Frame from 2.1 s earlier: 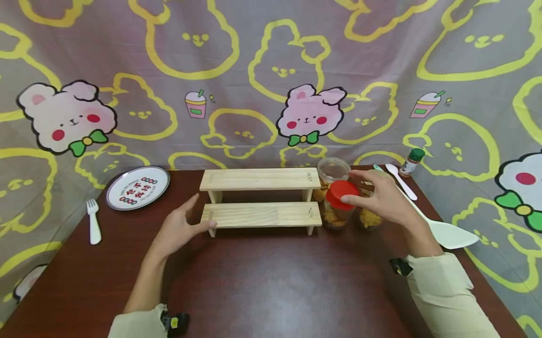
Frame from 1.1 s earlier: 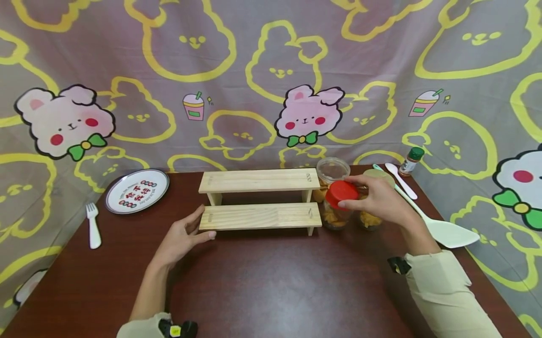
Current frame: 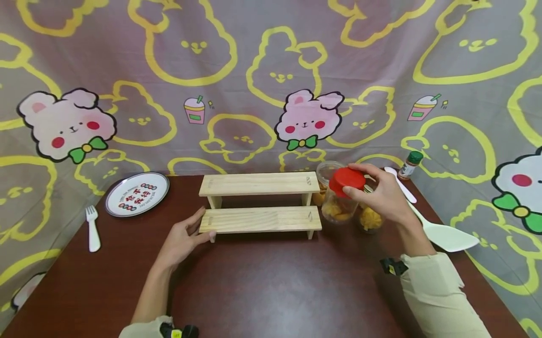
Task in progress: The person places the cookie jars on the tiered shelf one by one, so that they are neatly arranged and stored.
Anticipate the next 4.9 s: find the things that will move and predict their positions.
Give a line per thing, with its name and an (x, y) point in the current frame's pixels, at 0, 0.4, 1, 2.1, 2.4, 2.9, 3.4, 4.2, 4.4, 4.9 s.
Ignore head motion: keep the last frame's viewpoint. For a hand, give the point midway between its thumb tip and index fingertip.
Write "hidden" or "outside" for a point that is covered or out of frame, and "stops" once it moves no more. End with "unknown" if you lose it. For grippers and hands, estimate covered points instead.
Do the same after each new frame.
red-lidded cookie jar: (342, 196) (337, 188) (325, 174) (292, 165) (280, 164) (257, 164) (237, 164) (222, 162) stops
right hand: (346, 177) (342, 166) (331, 150) (295, 145) (283, 146) (257, 145) (235, 144) (217, 142) (218, 143) (228, 145)

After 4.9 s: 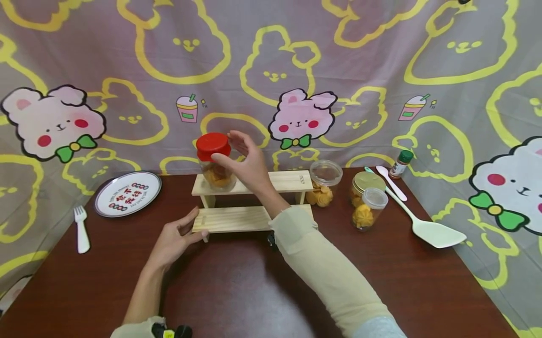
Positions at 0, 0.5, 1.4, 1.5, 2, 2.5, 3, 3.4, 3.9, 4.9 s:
large clear-lidded cookie jar: (324, 183) (324, 183) (324, 183) (324, 183) (324, 183) (321, 183) (321, 183) (321, 182) (322, 182) (325, 171)
right hand: (222, 143) (238, 154) (286, 155) (293, 155) (322, 154) (327, 162) (325, 167) (326, 167) (327, 168) (330, 155)

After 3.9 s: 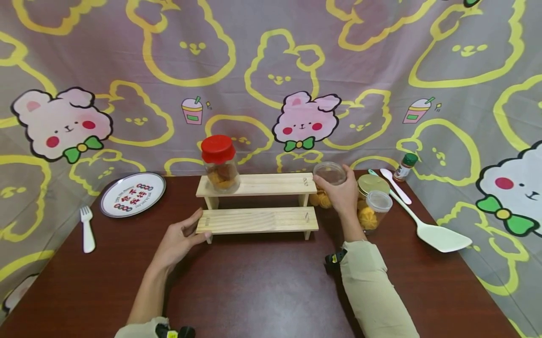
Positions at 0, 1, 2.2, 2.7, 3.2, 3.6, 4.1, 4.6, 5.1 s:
large clear-lidded cookie jar: (326, 184) (331, 173) (328, 160) (319, 165) (313, 165) (308, 165) (297, 163) (286, 163) (285, 162)
right hand: (330, 170) (334, 157) (333, 140) (323, 144) (317, 144) (309, 143) (296, 142) (284, 141) (286, 139)

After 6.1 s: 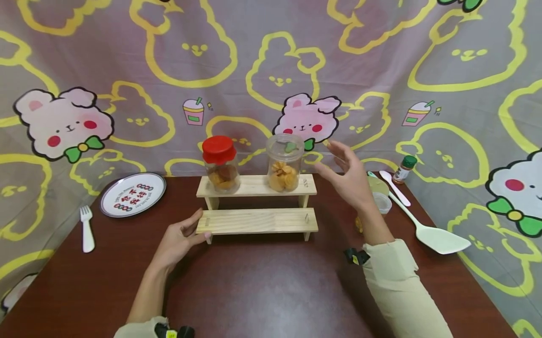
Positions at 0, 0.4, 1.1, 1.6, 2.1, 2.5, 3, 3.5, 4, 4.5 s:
small narrow clear cookie jar: (378, 209) (378, 209) (378, 209) (372, 214) (374, 214) (373, 214) (365, 207) (347, 201) (323, 201) (306, 203)
right hand: (323, 154) (349, 165) (365, 182) (370, 197) (376, 203) (377, 201) (369, 190) (349, 186) (325, 186) (305, 189)

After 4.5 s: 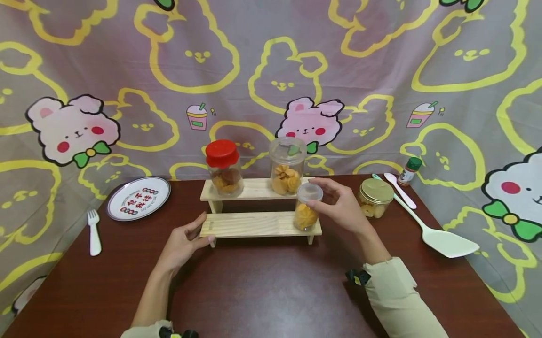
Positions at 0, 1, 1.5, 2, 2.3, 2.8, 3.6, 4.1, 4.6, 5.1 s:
small narrow clear cookie jar: (307, 207) (282, 211) (267, 212) (254, 212) (246, 212) (236, 211) (229, 211) stops
right hand: (308, 192) (280, 198) (264, 199) (250, 200) (243, 200) (232, 200) (224, 198) (223, 199) (238, 198) (258, 193)

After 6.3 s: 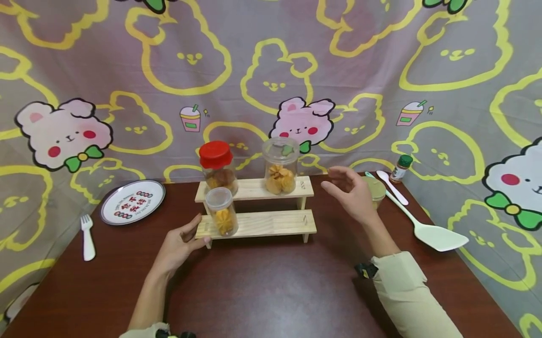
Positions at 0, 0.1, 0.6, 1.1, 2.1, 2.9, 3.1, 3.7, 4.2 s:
gold-lidded cookie jar: (373, 193) (373, 193) (373, 193) (366, 194) (368, 195) (366, 195) (365, 193) (363, 186) (348, 189)
right hand: (327, 177) (334, 176) (358, 173) (364, 175) (370, 185) (371, 184) (370, 183) (367, 174) (353, 177)

